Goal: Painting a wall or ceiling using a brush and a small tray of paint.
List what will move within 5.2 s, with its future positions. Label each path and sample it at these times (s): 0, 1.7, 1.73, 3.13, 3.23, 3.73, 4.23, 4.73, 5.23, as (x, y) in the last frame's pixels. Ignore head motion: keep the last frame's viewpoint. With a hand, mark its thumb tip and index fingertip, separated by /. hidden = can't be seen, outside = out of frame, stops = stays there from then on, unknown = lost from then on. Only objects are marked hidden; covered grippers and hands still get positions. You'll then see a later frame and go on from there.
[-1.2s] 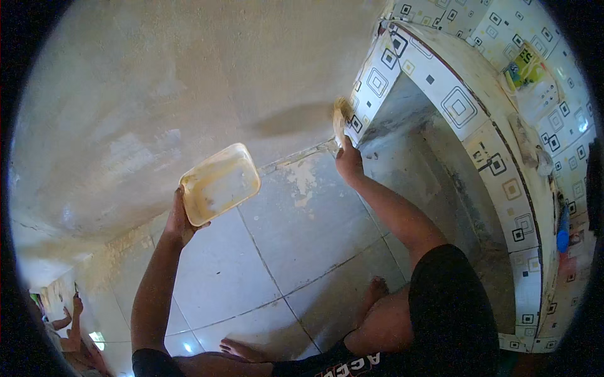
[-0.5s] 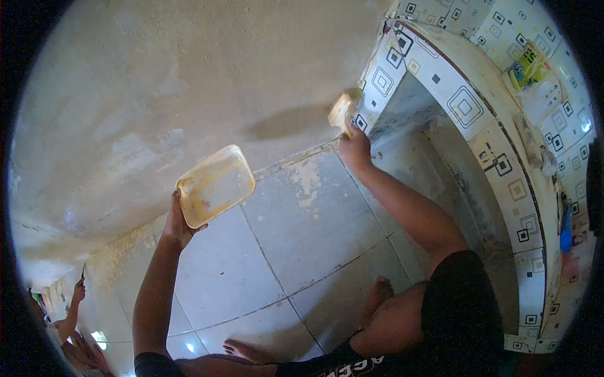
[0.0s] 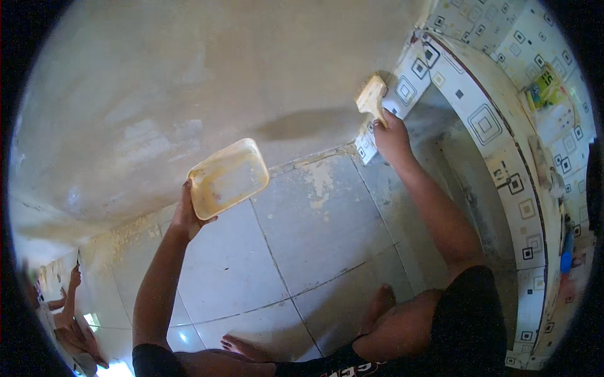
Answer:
wide wooden paintbrush: (373, 98) (165, 111) (174, 108) outside outside (122, 87) (389, 13) (264, 8) (271, 19)
small plastic paint tray: (228, 178) (215, 182) (218, 180) (233, 166) (230, 166) (217, 172) (223, 164) (230, 160) (227, 182)
left hand: (187, 178)/(210, 181) (179, 182)/(204, 182) (179, 181)/(204, 182) (191, 169)/(216, 168) (189, 170)/(213, 168) (187, 167)/(212, 166) (182, 171)/(206, 169) (188, 165)/(211, 164) (187, 182)/(210, 184)
right hand: (377, 121)/(379, 110) (220, 143)/(212, 117) (221, 141)/(213, 115) (224, 35)/(220, 6) (291, 19)/outside (188, 118)/(180, 81) (403, 61)/(407, 44) (315, 51)/(315, 25) (297, 88)/(307, 51)

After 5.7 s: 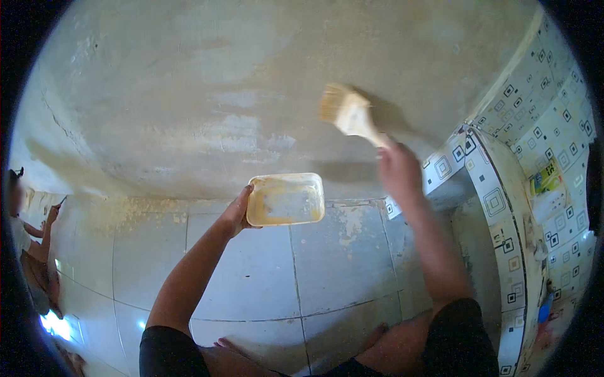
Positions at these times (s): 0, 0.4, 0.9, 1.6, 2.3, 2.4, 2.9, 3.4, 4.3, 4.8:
wide wooden paintbrush: (353, 117) (362, 151) (323, 178) (304, 191) (318, 151) (316, 149) (323, 139) (316, 142) (348, 56) (368, 69)
small plastic paint tray: (285, 199) (298, 194) (308, 202) (301, 185) (290, 184) (291, 184) (290, 182) (289, 182) (286, 173) (286, 177)
left hand: (250, 185)/(267, 194) (262, 178)/(278, 184) (268, 176)/(289, 180) (259, 175)/(279, 181) (249, 171)/(272, 178) stops
right hand: (383, 152)/(386, 137) (408, 171)/(405, 158) (365, 186)/(363, 179) (346, 200)/(343, 190) (354, 173)/(352, 171) (351, 174)/(350, 173) (351, 174)/(351, 175) (346, 177)/(345, 177) (393, 103)/(393, 79) (406, 107)/(407, 97)

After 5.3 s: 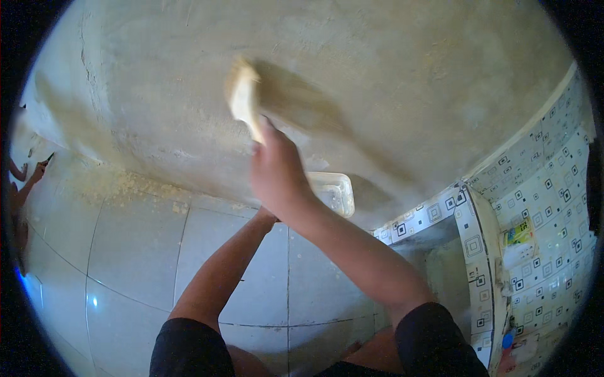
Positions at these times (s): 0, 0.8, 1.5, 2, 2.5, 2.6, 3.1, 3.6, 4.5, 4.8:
wide wooden paintbrush: (244, 97) (365, 147) (389, 182) (266, 152) (380, 213) (374, 201) (273, 154) (318, 191) (350, 214) (244, 185)
small plastic paint tray: (330, 194) (310, 196) (302, 196) (270, 223) (290, 220) (290, 223) (277, 228) (276, 231) (265, 243) (250, 250)
left hand: (284, 178)/(295, 193) (278, 180)/(288, 193) (270, 182)/(280, 195) (264, 193)/(271, 211) (270, 191)/(274, 208) (271, 193)/(273, 209) (263, 198)/(265, 212) (264, 199)/(264, 217) (255, 211)/(251, 229) (243, 219)/(238, 235)
right hand: (259, 144)/(262, 119) (354, 182)/(364, 168) (394, 213)/(398, 201) (281, 188)/(283, 170) (373, 227)/(376, 218) (367, 220)/(368, 213) (294, 192)/(295, 171) (315, 216)/(315, 209) (342, 230)/(344, 225) (267, 216)/(270, 204)

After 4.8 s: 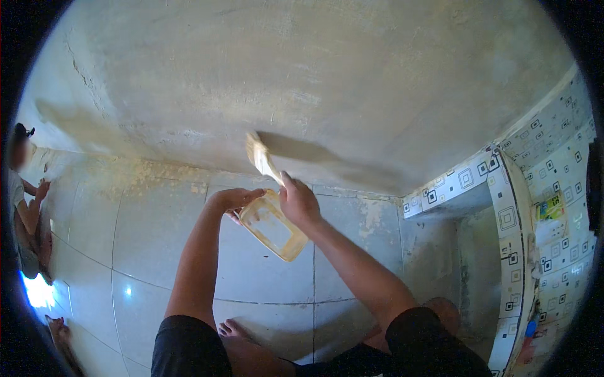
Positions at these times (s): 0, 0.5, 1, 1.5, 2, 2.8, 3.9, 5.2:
wide wooden paintbrush: (261, 157) (379, 193) (273, 185) (333, 189) (305, 194) (268, 183) (281, 182) (398, 157)
small plastic paint tray: (274, 224) (267, 221) (231, 220) (233, 213) (218, 217) (220, 214) (227, 210) (240, 206)
left hand: (263, 192)/(261, 210) (252, 190)/(251, 205) (213, 191)/(215, 205) (210, 185)/(215, 200) (211, 182)/(218, 197) (193, 186)/(203, 200) (201, 182)/(209, 197) (221, 177)/(226, 193)
right hand: (288, 188)/(290, 174) (371, 214)/(374, 211) (281, 211)/(284, 203) (340, 214)/(344, 208) (320, 201)/(319, 203) (274, 200)/(275, 203) (286, 193)/(285, 195) (403, 195)/(404, 185)

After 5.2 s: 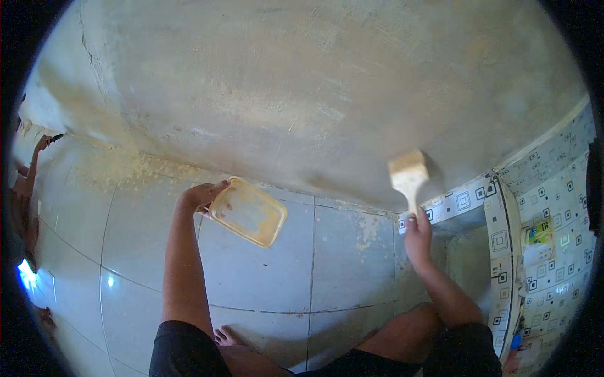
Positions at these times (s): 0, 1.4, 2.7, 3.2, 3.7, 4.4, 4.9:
wide wooden paintbrush: (409, 178) (417, 78) (443, 89) (388, 164) (363, 184) (358, 187) (378, 165)
small plastic paint tray: (246, 211) (253, 209) (275, 186) (331, 171) (346, 178) (353, 179) (343, 182)
left hand: (230, 180)/(232, 196) (235, 180)/(238, 197) (246, 160)/(253, 174) (296, 145)/(306, 158) (314, 152)/(320, 163) (321, 152)/(325, 161) (316, 151)/(322, 161)
right hand: (410, 215)/(411, 205) (441, 126)/(439, 115) (452, 143)/(455, 134) (414, 204)/(417, 192) (400, 213)/(402, 201) (397, 216)/(398, 202) (406, 205)/(404, 196)

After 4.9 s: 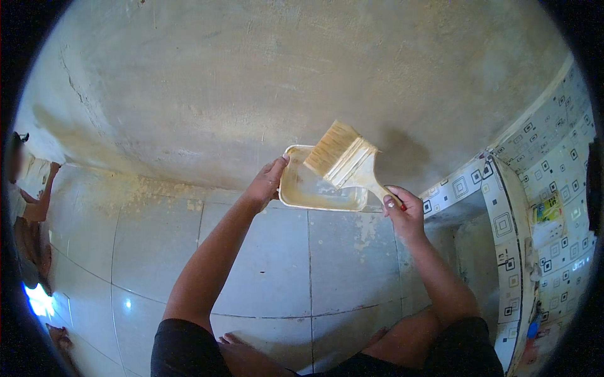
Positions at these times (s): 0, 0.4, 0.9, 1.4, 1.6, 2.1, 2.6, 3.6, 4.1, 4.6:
wide wooden paintbrush: (349, 162) (373, 149) (341, 171) (339, 158) (351, 141) hidden hidden hidden hidden hidden
small plastic paint tray: (319, 184) (321, 175) (318, 178) (306, 179) (297, 163) (371, 48) hidden hidden hidden hidden
left hand: (286, 157)/(297, 166) (281, 154)/(294, 163) (281, 157)/(290, 167) (267, 155)/(282, 164) (250, 137)/(267, 148) (206, 2)/(251, 51) unknown
right hand: (384, 199)/(382, 190) (385, 196)/(387, 187) (372, 204)/(377, 194) (377, 191)/(383, 184) (397, 179)/(392, 180) unknown

